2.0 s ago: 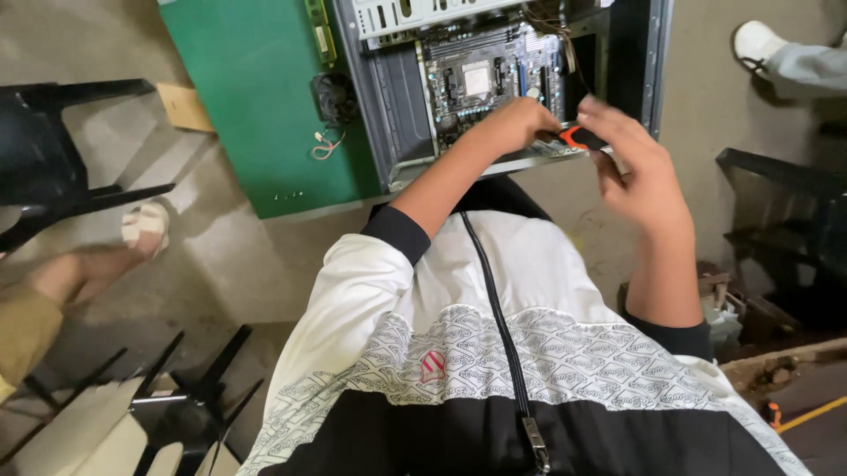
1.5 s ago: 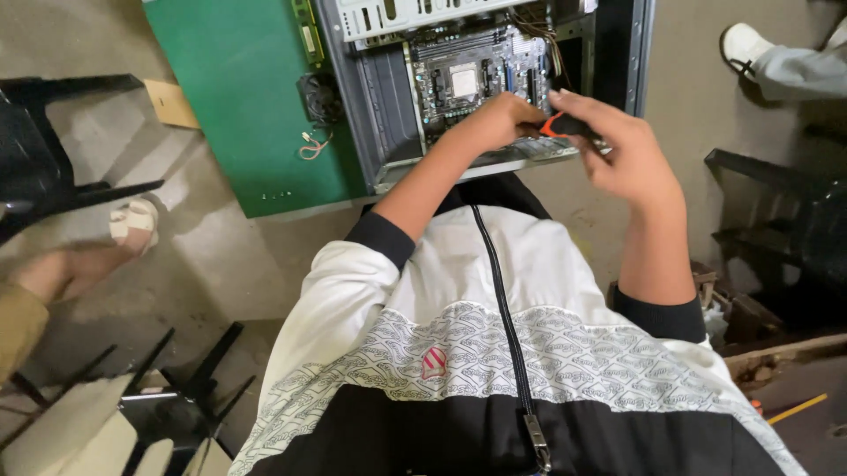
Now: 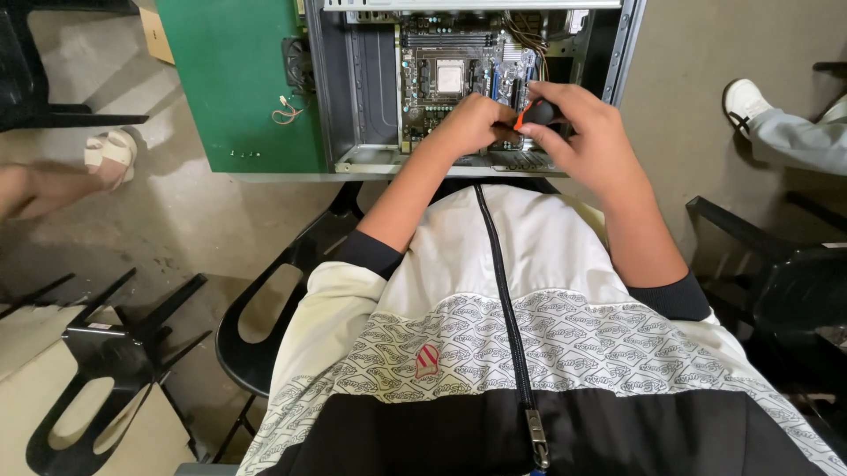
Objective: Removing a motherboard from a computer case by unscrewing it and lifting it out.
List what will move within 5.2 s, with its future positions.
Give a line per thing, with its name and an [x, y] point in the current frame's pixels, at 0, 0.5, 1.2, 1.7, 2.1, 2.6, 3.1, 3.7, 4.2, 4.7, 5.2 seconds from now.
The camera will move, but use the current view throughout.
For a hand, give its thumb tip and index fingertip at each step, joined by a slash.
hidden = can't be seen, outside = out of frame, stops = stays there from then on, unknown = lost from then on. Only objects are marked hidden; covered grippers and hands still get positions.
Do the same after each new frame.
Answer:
orange and black screwdriver: [527, 118] [562, 102] [496, 100] [459, 106] [453, 129] [485, 110] [546, 69] [563, 48] [569, 36] stops
small silver screw: hidden hidden [421, 116] [244, 162] [262, 151] stops
left hand: [516, 140]/[521, 135] [487, 124]/[500, 94] [432, 124]/[434, 116] [240, 161]/[236, 153] [266, 155]/[260, 127] [254, 159]/[239, 129] [387, 100]/[383, 83] [542, 59]/[549, 57] [547, 52]/[556, 46] [555, 49]/[559, 47] [545, 46]/[541, 50]
right hand: [526, 127]/[531, 89] [566, 106]/[583, 60] [535, 92]/[557, 29] [500, 100]/[520, 37] [484, 123]/[505, 76] [514, 106]/[545, 64] [558, 77]/[572, 50] [573, 53]/[585, 21] [573, 44]/[580, 7] [571, 47]/[578, 10] [576, 42]/outside

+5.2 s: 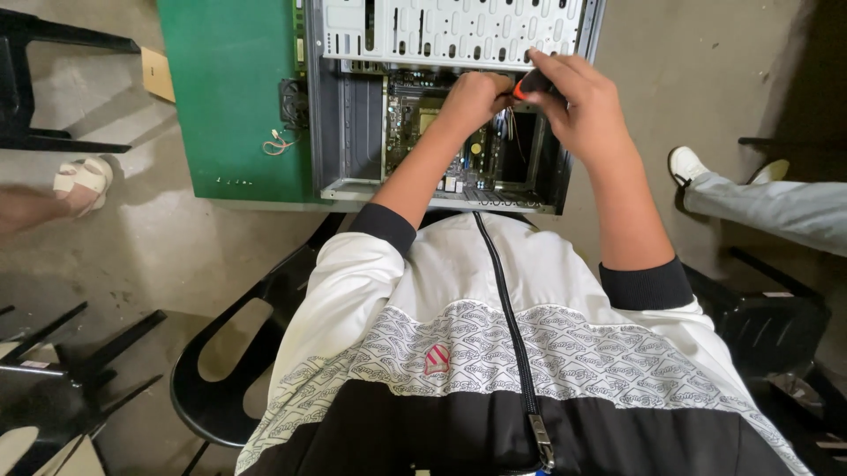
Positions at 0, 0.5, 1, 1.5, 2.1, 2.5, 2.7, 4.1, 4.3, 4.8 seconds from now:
orange and black screwdriver: [525, 87] [532, 94] [528, 91] [533, 92] [526, 93] [525, 92] [527, 92] [520, 111] [476, 132] [452, 157]
left hand: [508, 99]/[505, 102] [523, 103]/[514, 106] [523, 104]/[510, 101] [516, 103]/[519, 97] [515, 102]/[514, 92] [509, 105]/[517, 102] [513, 104]/[518, 96] [257, 177]/[251, 169] [265, 183]/[264, 177] [262, 176]/[263, 165]
right hand: [530, 90]/[532, 52] [531, 85]/[542, 59] [520, 99]/[542, 67] [521, 106]/[539, 70] [509, 104]/[530, 70] [514, 107]/[533, 66] [520, 103]/[530, 72] [586, 94]/[594, 58] [525, 118]/[533, 82] [485, 149]/[502, 122]

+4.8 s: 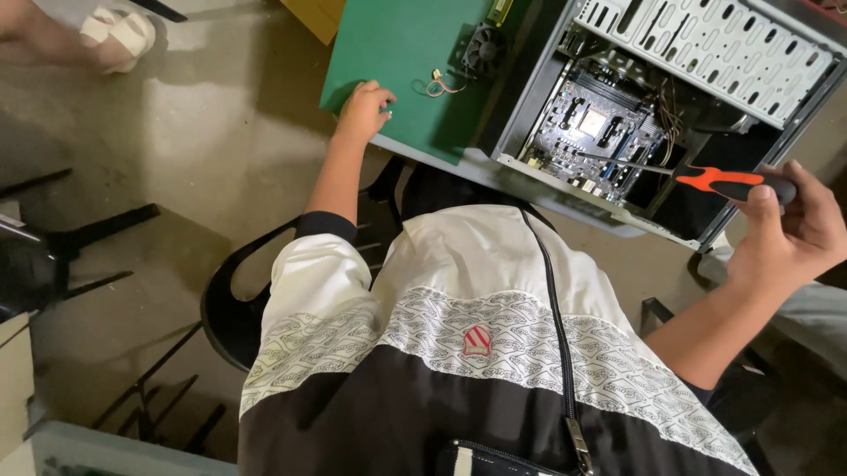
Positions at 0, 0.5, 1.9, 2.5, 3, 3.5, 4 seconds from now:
orange and black screwdriver: [696, 176] [720, 147] [475, 97] [479, 107] [465, 116] stops
left hand: [387, 113]/[394, 103] [358, 70]/[371, 74] [476, 107]/[475, 94] [485, 113]/[484, 97] [540, 124]/[534, 114] [545, 144]/[532, 129] [550, 130]/[534, 130]
right hand: [762, 184]/[788, 164] [801, 171]/[833, 150] [700, 215]/[709, 204] [677, 183]/[681, 177] [624, 160]/[639, 168] [629, 169]/[631, 180] [648, 163]/[652, 173]

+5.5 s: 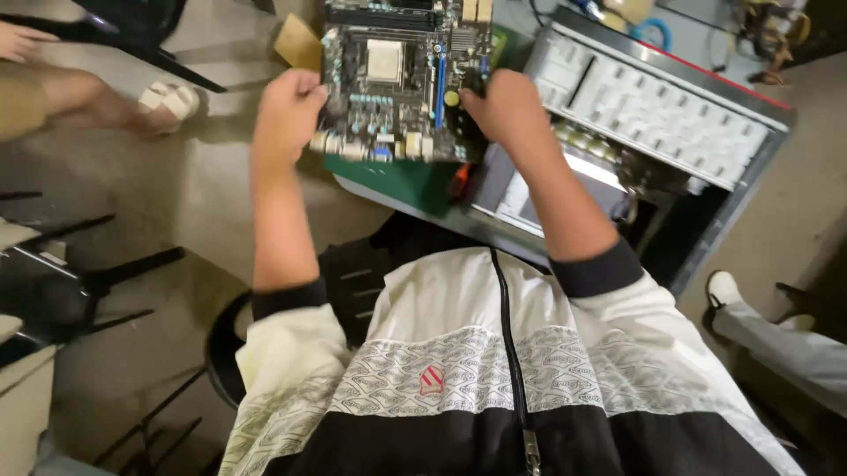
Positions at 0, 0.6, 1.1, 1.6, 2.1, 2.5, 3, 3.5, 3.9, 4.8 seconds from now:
motherboard: [405, 77] [400, 35] [406, 34] [401, 26] [398, 31] [402, 38] stops
coin cell battery: [451, 98] [431, 71] [435, 71] [432, 68] hidden hidden hidden hidden hidden hidden
left hand: [321, 89]/[322, 80] [347, 33]/[347, 27] [353, 33]/[355, 27] [370, 26]/[365, 15] [424, 78]/[427, 77] [424, 81]/[425, 82] [426, 88]/[430, 84] [428, 82]/[427, 81] [427, 87]/[430, 82] [422, 82]/[426, 81]
right hand: [461, 92]/[495, 113] [437, 68]/[447, 81] [445, 72]/[452, 81] [440, 67]/[454, 77] [430, 127]/[432, 119] [445, 149]/[439, 141] stops

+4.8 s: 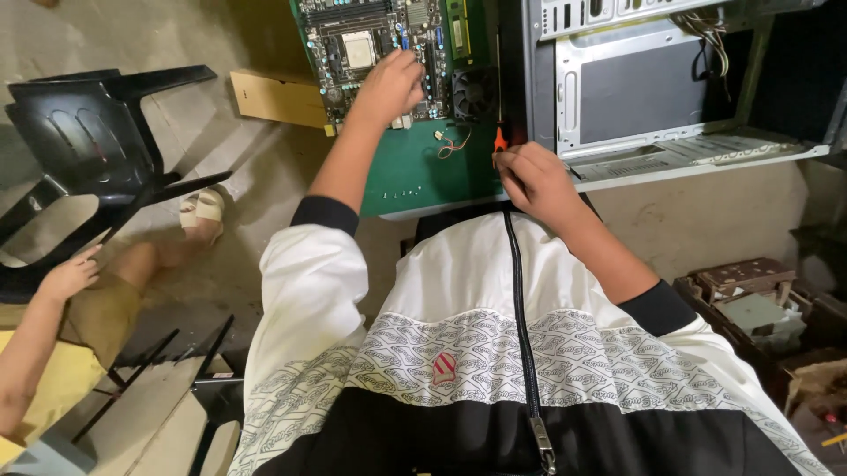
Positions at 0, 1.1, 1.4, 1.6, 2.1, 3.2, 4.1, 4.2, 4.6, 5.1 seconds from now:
left hand: [416, 85]/[418, 79] [415, 81]/[413, 79] [418, 86]/[417, 76] [422, 91]/[422, 82] [422, 88]/[423, 81] [432, 72]/[425, 55] [426, 79]/[426, 77] stops
right hand: [504, 165]/[495, 159] [505, 166]/[496, 161] [507, 166]/[498, 160] [508, 166]/[500, 159] [481, 116]/[487, 113] [452, 105]/[456, 97] stops

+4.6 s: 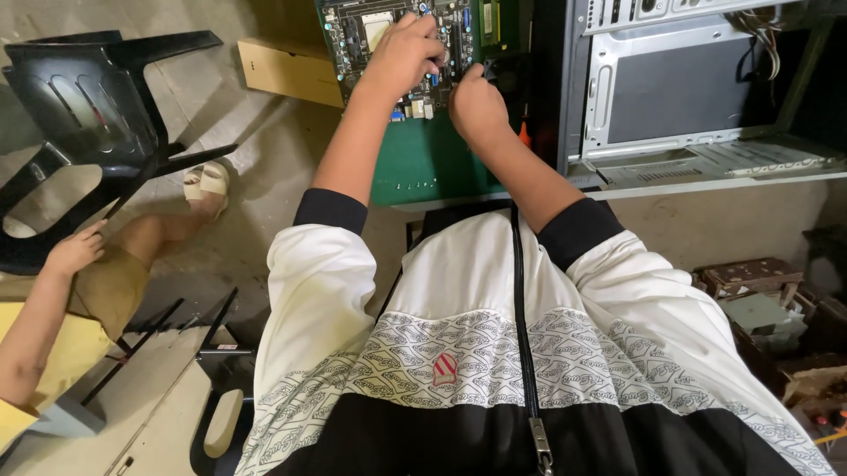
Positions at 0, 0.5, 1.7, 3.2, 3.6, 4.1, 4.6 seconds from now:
left hand: [438, 66]/[436, 63] [433, 67]/[437, 65] [427, 62]/[441, 65] [419, 53]/[434, 62] [418, 76]/[438, 64] [411, 54]/[437, 60] [428, 64]/[427, 60]
right hand: [465, 91]/[473, 81] [461, 90]/[475, 82] [459, 94]/[468, 86] [446, 79]/[463, 89] stops

